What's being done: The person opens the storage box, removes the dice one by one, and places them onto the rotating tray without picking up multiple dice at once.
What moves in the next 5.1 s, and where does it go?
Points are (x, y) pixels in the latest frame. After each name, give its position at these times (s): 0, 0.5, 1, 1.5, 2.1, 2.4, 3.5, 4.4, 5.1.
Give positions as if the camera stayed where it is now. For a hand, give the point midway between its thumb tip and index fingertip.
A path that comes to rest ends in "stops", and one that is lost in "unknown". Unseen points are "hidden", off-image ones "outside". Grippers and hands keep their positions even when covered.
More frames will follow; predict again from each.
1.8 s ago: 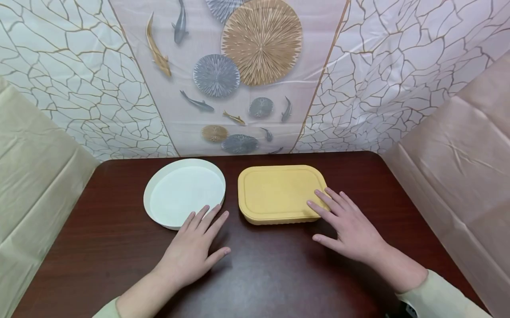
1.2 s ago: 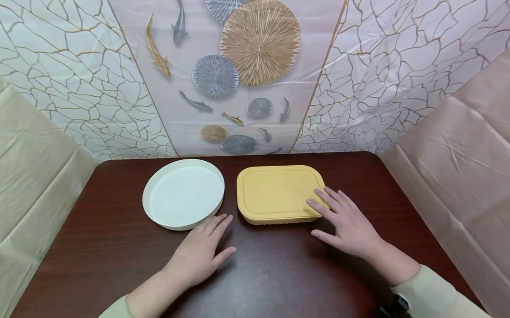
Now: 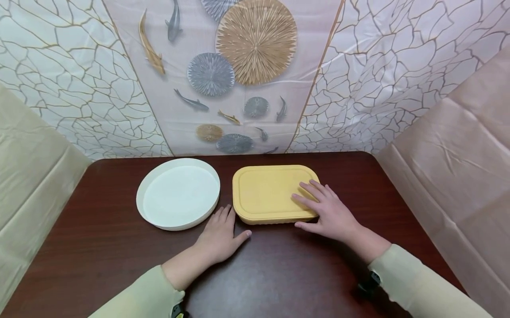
yellow storage box lid: (277, 193) (277, 193) (277, 193) (277, 192) (277, 192) (277, 191) (278, 188) (302, 167) (331, 163)
right hand: (298, 209) (295, 207) (294, 207) (294, 207) (296, 208) (298, 206) (305, 201) (332, 179) (372, 172)

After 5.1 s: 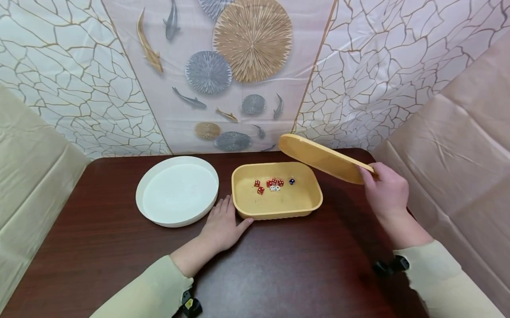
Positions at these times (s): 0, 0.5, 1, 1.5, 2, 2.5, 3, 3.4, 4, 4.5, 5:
yellow storage box lid: (328, 159) (351, 161) (363, 172) (360, 180) (352, 189) (349, 190) (346, 192) (347, 188) stops
right hand: (367, 168) (385, 176) (397, 179) (397, 187) (386, 196) (380, 199) (374, 201) (373, 198) (372, 199) (373, 193) (345, 173)

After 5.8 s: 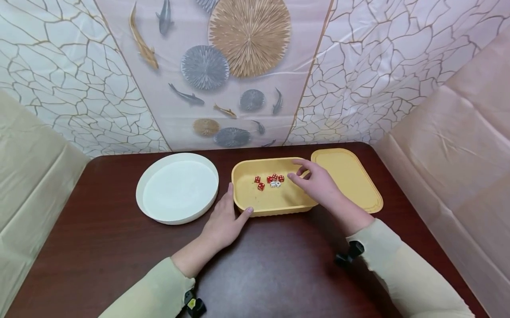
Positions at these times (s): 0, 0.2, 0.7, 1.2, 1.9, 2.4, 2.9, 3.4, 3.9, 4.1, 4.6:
red die: (261, 186) (261, 186) (261, 186) (261, 186) (261, 186) (261, 182) (263, 180) (263, 177) (251, 170) (244, 169) (223, 167)
right hand: (294, 169) (285, 173) (269, 182) (265, 187) (265, 187) (265, 182) (267, 180) (266, 177) (254, 171) (248, 168) (229, 167)

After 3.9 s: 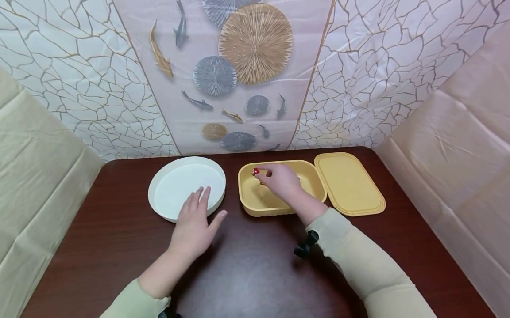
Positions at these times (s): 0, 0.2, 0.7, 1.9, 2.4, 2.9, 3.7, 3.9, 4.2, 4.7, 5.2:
red die: (257, 170) (250, 169) (230, 168) (195, 188) stops
left hand: (223, 198) (210, 198) unknown
right hand: (259, 172) (254, 169) (235, 168) (202, 187) (199, 190) (204, 179) (258, 172) (264, 173) (267, 174) (267, 179) (266, 181)

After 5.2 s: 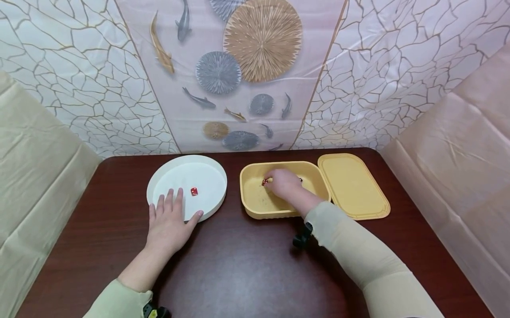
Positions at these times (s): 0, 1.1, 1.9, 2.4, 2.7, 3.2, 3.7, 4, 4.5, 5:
red die: (265, 182) (263, 173) (223, 175) (204, 186) (198, 194) (195, 202) stops
right hand: (269, 182) (267, 172) (228, 176) (210, 186) (204, 194) (203, 203) (200, 197) (204, 189) (239, 179) (283, 173)

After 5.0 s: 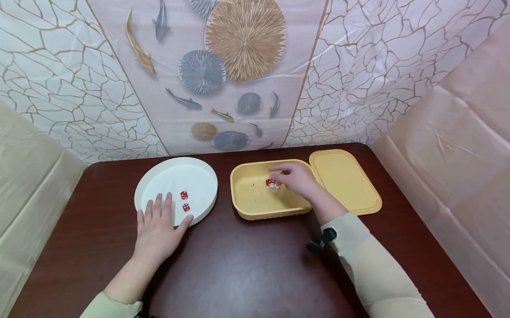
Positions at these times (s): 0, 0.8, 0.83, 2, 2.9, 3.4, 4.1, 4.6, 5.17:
red die: (279, 181) (279, 181) (279, 181) (280, 180) (279, 175) (265, 171) (215, 178) (198, 189) (194, 201)
right hand: (274, 173) (286, 177) (286, 177) (285, 179) (284, 173) (269, 171) (220, 179) (204, 189) (202, 200)

